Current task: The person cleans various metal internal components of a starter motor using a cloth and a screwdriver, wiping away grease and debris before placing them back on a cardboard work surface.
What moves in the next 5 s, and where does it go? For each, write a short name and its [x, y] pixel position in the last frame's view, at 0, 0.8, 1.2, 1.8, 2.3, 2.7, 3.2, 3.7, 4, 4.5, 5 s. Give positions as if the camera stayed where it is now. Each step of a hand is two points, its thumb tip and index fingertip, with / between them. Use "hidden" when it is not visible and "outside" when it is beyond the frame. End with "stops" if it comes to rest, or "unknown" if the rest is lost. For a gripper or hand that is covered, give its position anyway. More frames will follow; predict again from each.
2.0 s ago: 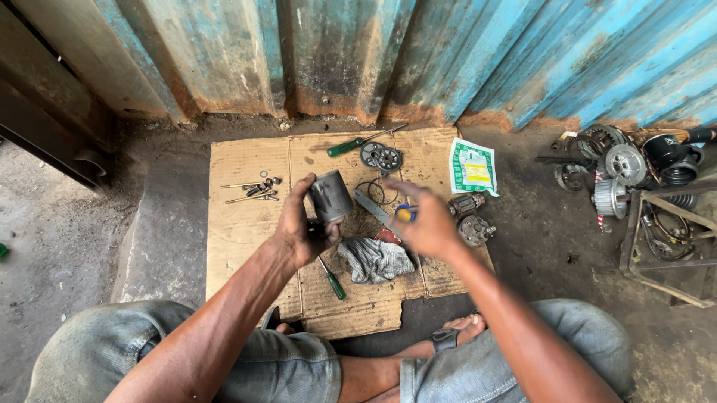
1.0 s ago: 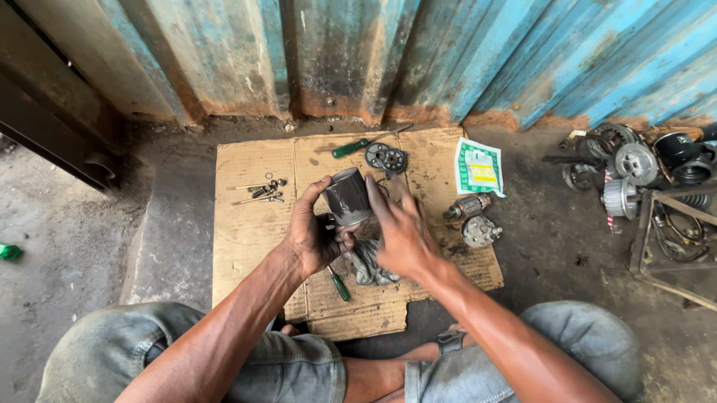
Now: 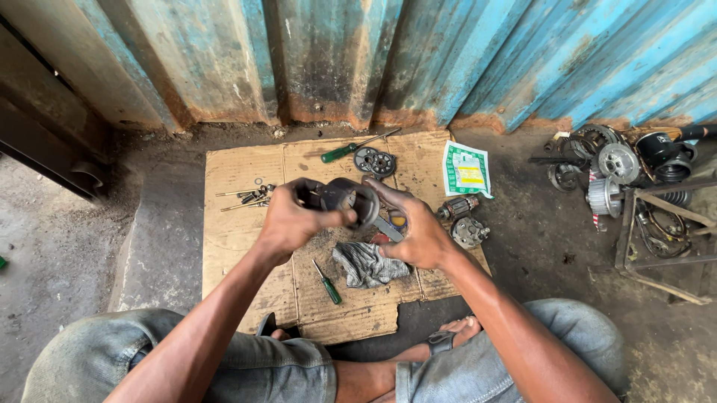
dark cylindrical metal motor housing: [350, 204] [339, 207] [343, 219] [343, 232] [368, 230] [335, 212] [340, 209] [339, 207] [329, 195] [351, 222] [359, 215]
left hand: [346, 221]/[327, 202] [346, 235]/[331, 188] [344, 238]/[325, 161] [344, 253]/[327, 169] [356, 261]/[344, 196] [344, 230]/[298, 163] [346, 232]/[317, 163] [346, 226]/[316, 160] [344, 213]/[302, 157] [353, 250]/[340, 163] [355, 236]/[328, 173]
right hand: [382, 251]/[368, 184] [371, 251]/[351, 182] [353, 272]/[355, 200] [359, 264]/[374, 165] [369, 238]/[410, 138] [368, 250]/[371, 163] [380, 263]/[346, 191] [382, 260]/[345, 189] [377, 259]/[354, 184] [366, 254]/[368, 160] [369, 231]/[381, 155]

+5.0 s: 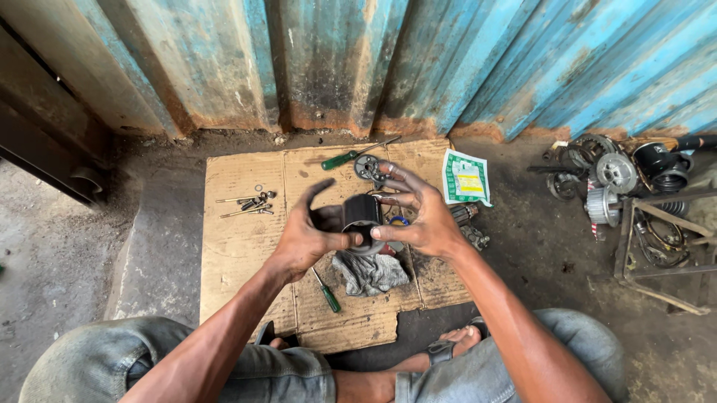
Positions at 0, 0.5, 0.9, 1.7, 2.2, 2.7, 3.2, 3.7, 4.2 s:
dark cylindrical metal motor housing: [362, 222] [346, 216] [339, 216] [317, 205] [306, 212] [318, 181] [310, 196] stops
dirty grey cloth rag: [370, 273] [370, 273] [370, 273] [366, 248] [402, 228] [401, 225] [385, 216] [381, 213] [338, 210]
left hand: [358, 243]/[331, 179] [346, 237]/[320, 161] [340, 236]/[327, 162] [326, 211]/[278, 168] [313, 220]/[286, 173] [323, 194]/[328, 148] [345, 196]/[344, 200] [315, 183]/[367, 196] [289, 173]/[338, 195]
right hand: [372, 238]/[384, 161] [364, 259]/[352, 195] [367, 259]/[344, 209] [385, 256]/[384, 243] [387, 223]/[405, 199] [381, 232]/[396, 211] [387, 228]/[375, 207] [372, 268]/[363, 203] [386, 270]/[350, 245]

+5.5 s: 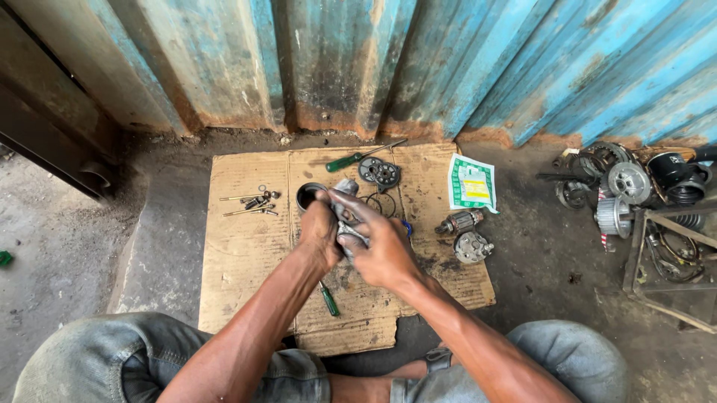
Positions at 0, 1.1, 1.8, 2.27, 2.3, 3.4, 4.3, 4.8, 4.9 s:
dirty grey cloth rag: [347, 218] [360, 215] [391, 215] [395, 200] [393, 206] [399, 211] [392, 225] [433, 214] [445, 208]
left hand: [323, 196]/[341, 200] [343, 200]/[357, 203] [338, 190]/[327, 198] [359, 202]/[360, 190] [354, 197]/[354, 182] [335, 211]/[337, 213] [331, 187]/[339, 189] [308, 214]/[292, 169] [312, 217]/[299, 165]
right hand: [344, 246]/[333, 194] [379, 232]/[383, 201] [424, 173]/[428, 167] [418, 180]/[426, 163] [419, 178]/[428, 164] [476, 176]/[472, 180] [463, 167]/[440, 179] [448, 180]/[424, 174] [447, 182]/[431, 172]

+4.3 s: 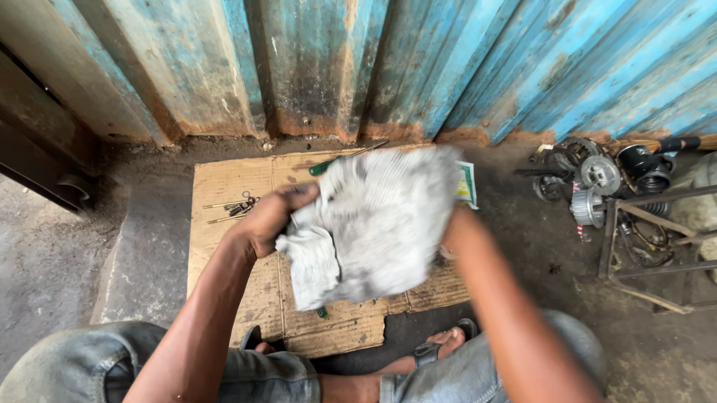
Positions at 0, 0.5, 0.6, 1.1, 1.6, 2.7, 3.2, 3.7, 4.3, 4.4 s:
dark cylindrical metal motor housing: [297, 204] [297, 204] [297, 204] [303, 202] [333, 200] hidden hidden hidden hidden hidden
dirty grey cloth rag: [375, 226] [415, 213] [426, 207] [405, 223] [415, 220] [360, 242] [353, 214] [290, 250] [331, 242] [331, 241]
left hand: [314, 191]/[323, 193] [293, 219]/[275, 176] [298, 223]/[282, 171] [306, 217]/[276, 168] [316, 199]/[300, 166] [333, 236]/[348, 229] [247, 215]/[261, 197] [310, 226]/[329, 222] [333, 215]/[356, 222] [334, 217]/[358, 227]
right hand: [440, 166]/[418, 178] [428, 180]/[405, 175] [427, 181]/[411, 172] [407, 199]/[391, 198] [417, 172]/[380, 198] [347, 214]/[346, 216] [413, 173]/[394, 178] [358, 206]/[344, 204] [358, 209]/[358, 245] [362, 202]/[364, 239]

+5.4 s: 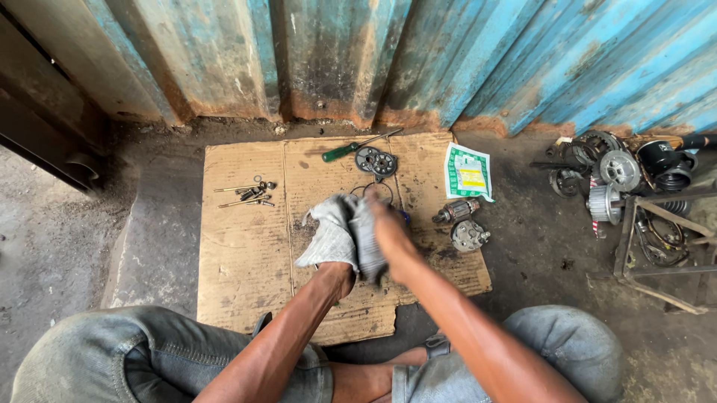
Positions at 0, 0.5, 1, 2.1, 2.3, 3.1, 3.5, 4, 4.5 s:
dark cylindrical metal motor housing: hidden [366, 240] hidden hidden hidden hidden [321, 224] [342, 231] [337, 243]
dirty grey cloth rag: [342, 233] [340, 227] [343, 240] [331, 233] [320, 219] [326, 231] [315, 224] [336, 232] [330, 238]
left hand: [333, 212]/[357, 223] [337, 226]/[359, 233] [338, 223]/[357, 229] [332, 209]/[354, 218] [325, 202]/[343, 208] [330, 213]/[348, 216] [302, 195]/[322, 198] [321, 208]/[349, 217] [312, 216]/[327, 218]
right hand: [371, 190]/[372, 207] [382, 189]/[383, 213] [371, 196]/[376, 233] [338, 210]/[339, 198] [334, 238]/[338, 202] [340, 231]/[349, 194] [357, 238]/[360, 235] [352, 215]/[356, 212] [340, 237]/[355, 217]

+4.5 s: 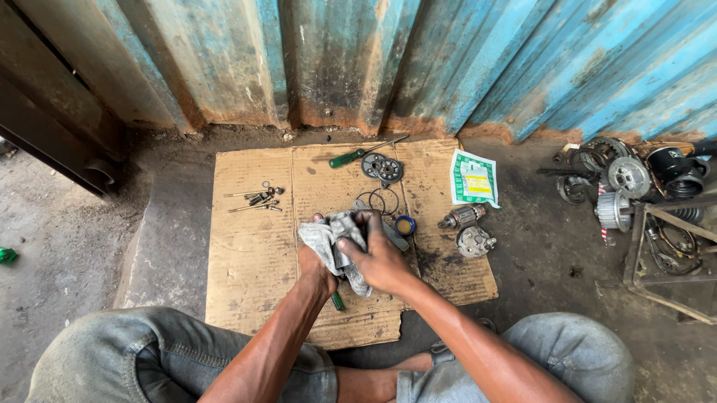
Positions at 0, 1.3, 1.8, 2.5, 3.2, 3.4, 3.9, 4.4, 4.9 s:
dark cylindrical metal motor housing: [342, 250] hidden hidden hidden hidden hidden [357, 221] [378, 208] [378, 196]
dirty grey cloth rag: [335, 245] [320, 222] [341, 240] [331, 234] [344, 236] [334, 227] [361, 205] [387, 189] [391, 191]
left hand: [318, 223]/[332, 225] [295, 202]/[335, 204] [336, 214]/[354, 225] [314, 216]/[335, 216] [313, 216]/[355, 221] [304, 205]/[349, 208] [330, 176]/[362, 188] [366, 164]/[382, 180] [387, 150]/[402, 166]
right hand: [345, 244]/[360, 224] [318, 257]/[315, 217] [351, 222]/[355, 246] [345, 236]/[333, 224] [358, 225]/[361, 202] [334, 229]/[356, 196] [361, 190]/[375, 174] [389, 184]/[385, 179] [387, 173]/[381, 176]

